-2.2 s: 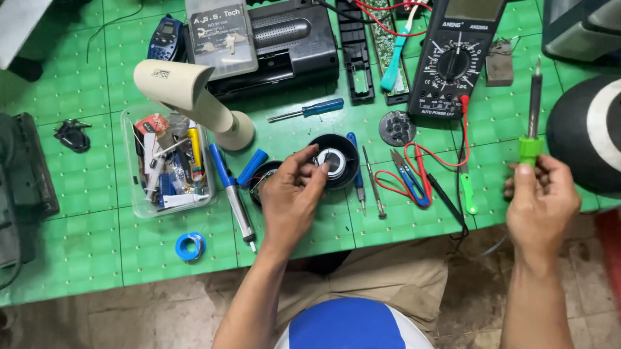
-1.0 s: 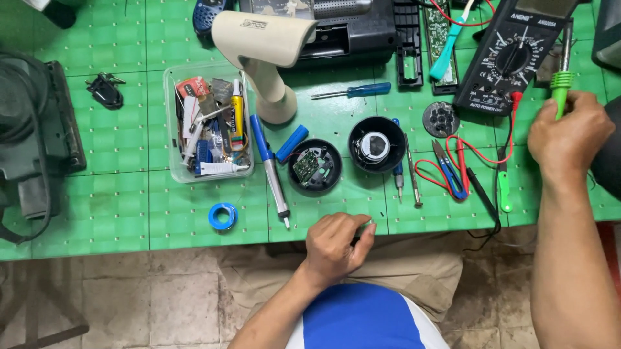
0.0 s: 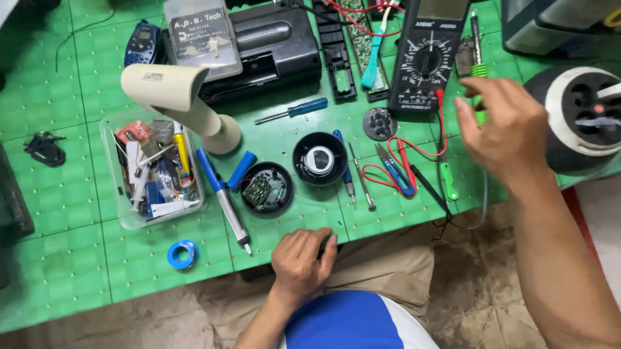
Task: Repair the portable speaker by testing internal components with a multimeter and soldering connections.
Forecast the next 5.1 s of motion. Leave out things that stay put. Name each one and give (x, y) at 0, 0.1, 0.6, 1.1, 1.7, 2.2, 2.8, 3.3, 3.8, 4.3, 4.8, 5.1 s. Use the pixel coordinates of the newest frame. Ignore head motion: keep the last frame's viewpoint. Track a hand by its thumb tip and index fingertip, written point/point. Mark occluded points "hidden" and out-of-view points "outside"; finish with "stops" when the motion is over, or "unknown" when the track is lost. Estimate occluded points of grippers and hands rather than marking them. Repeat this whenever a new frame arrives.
black digital multimeter: (429, 48) (429, 48) (429, 48) (427, 48) (429, 49) (425, 50) (426, 48) (424, 44) (419, 43) stops
left hand: (332, 235)/(330, 232) (333, 235)/(330, 234) (332, 236)/(329, 233) (332, 236)/(329, 232) (331, 236)/(329, 231) (330, 236)/(328, 234) (328, 235)/(325, 232) (390, 171)/(374, 165) (410, 75)/(403, 39) (413, 73)/(409, 49) (409, 71)/(405, 52) (404, 69)/(404, 53)
right hand: (462, 97)/(465, 81) (452, 92)/(452, 74) (476, 50)/(468, 38) (437, 72)/(432, 58) (431, 67)/(442, 78) (423, 59)/(433, 80) (424, 55)/(428, 86) (417, 105)/(446, 87) (378, 91)/(437, 77) (371, 102)/(436, 82) (370, 106)/(433, 83) (371, 108)/(432, 84)

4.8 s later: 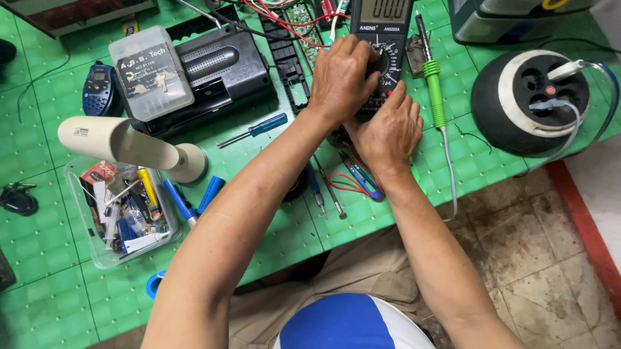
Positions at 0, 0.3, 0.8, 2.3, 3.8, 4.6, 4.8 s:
black digital multimeter: (379, 48) (378, 48) (378, 50) (380, 49) (370, 74) stops
left hand: (376, 75)/(370, 58) (372, 74)/(368, 60) (367, 74)/(370, 60) (366, 72)/(370, 62) (289, 267)/(288, 265) (291, 271)/(291, 267) (298, 269)/(297, 260)
right hand: (344, 113)/(401, 84) (346, 115)/(400, 85) (338, 113)/(400, 86) (338, 112)/(401, 87) (423, 176)/(412, 164) (384, 173)/(388, 172) (383, 177)/(392, 175)

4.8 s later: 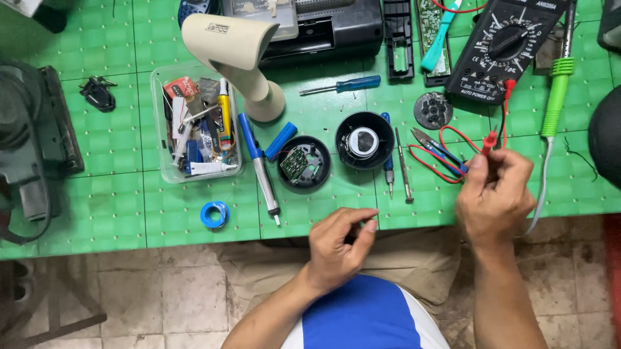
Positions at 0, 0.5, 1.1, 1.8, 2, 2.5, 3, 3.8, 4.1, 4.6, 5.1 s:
red test probe: (488, 145) (395, 198) (406, 227) (388, 237) (383, 236) (351, 217) (315, 179) (323, 169) (329, 164) stops
black test probe: (483, 186) (483, 186) (496, 183) (433, 145) (436, 144) (435, 164) (405, 167) (401, 169) (400, 167) (388, 167) (383, 163)
blue thread snips: (440, 153) (440, 153) (440, 153) (417, 123) stops
left hand: (374, 222)/(375, 213) (399, 208)/(403, 200) (406, 233)/(416, 232) (387, 244)/(401, 225) (382, 247)/(381, 220) (338, 215)/(355, 206) (324, 182)/(298, 171) (346, 155)/(345, 131) (347, 153)/(353, 137) stops
right hand: (486, 154)/(495, 156) (422, 211)/(420, 204) (491, 188)/(499, 181) (420, 146)/(440, 145) (415, 144)/(440, 139) (448, 171)/(437, 158) (410, 170)/(404, 156) (397, 168)/(388, 156) (394, 164)/(384, 148) (383, 165)/(371, 150) (380, 157)/(364, 145)

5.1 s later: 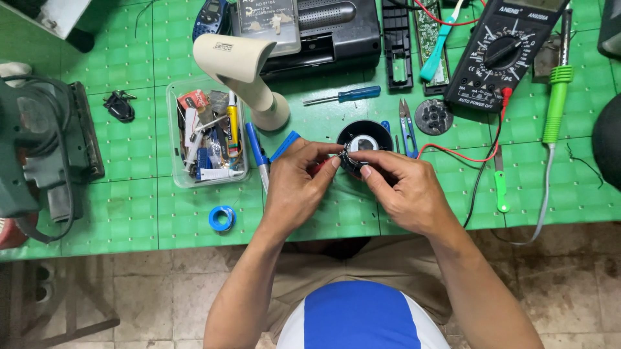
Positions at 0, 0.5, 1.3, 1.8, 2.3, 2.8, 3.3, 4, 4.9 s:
black test probe: (366, 169) (367, 163) (371, 163) (372, 162) (370, 169) (365, 168) (362, 159) (375, 160) (374, 159)
right hand: (365, 164)/(349, 152) (369, 161)/(351, 147) (371, 168)/(353, 154) (372, 162)/(363, 149) (367, 170)/(361, 152) (364, 168)/(355, 152) (362, 156)/(349, 147) (371, 157)/(356, 149) (372, 156)/(356, 149)

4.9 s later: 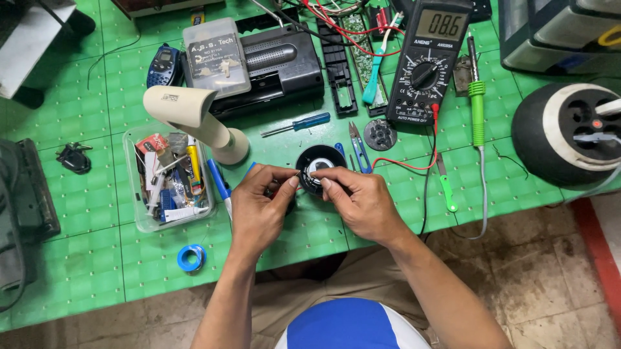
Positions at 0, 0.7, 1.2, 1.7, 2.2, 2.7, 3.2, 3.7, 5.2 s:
red test probe: (273, 190) (274, 190) (274, 191) (274, 191) (273, 192) (274, 192) (274, 192) (274, 192) (263, 200)

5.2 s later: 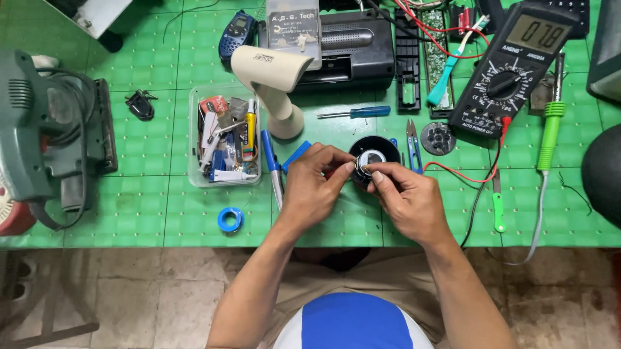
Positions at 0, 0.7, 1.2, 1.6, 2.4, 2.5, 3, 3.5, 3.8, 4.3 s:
black digital multimeter: (508, 74) (508, 74) (508, 74) (508, 74) (508, 74) (508, 74) (508, 74) (508, 74) (510, 91) (508, 93)
red test probe: (327, 174) (339, 184) (383, 265) (407, 278) (465, 184) (460, 184) (460, 194) stops
black test probe: (378, 175) (395, 180) (403, 244) (407, 265) (493, 176) (487, 173) hidden hidden hidden hidden
left hand: (351, 163)/(354, 157) (334, 168)/(342, 158) (376, 261)/(373, 261) (403, 274)/(399, 269) (384, 238)/(380, 236) (376, 233)/(373, 232) (379, 238)/(378, 233) stops
right hand: (377, 174)/(367, 170) (392, 178)/(385, 163) (404, 253)/(395, 229) (415, 273)/(406, 253) (473, 167)/(484, 156) (463, 167)/(475, 153) (468, 168)/(480, 157) (493, 114)/(517, 117) (493, 106)/(513, 112) (494, 105)/(518, 108)

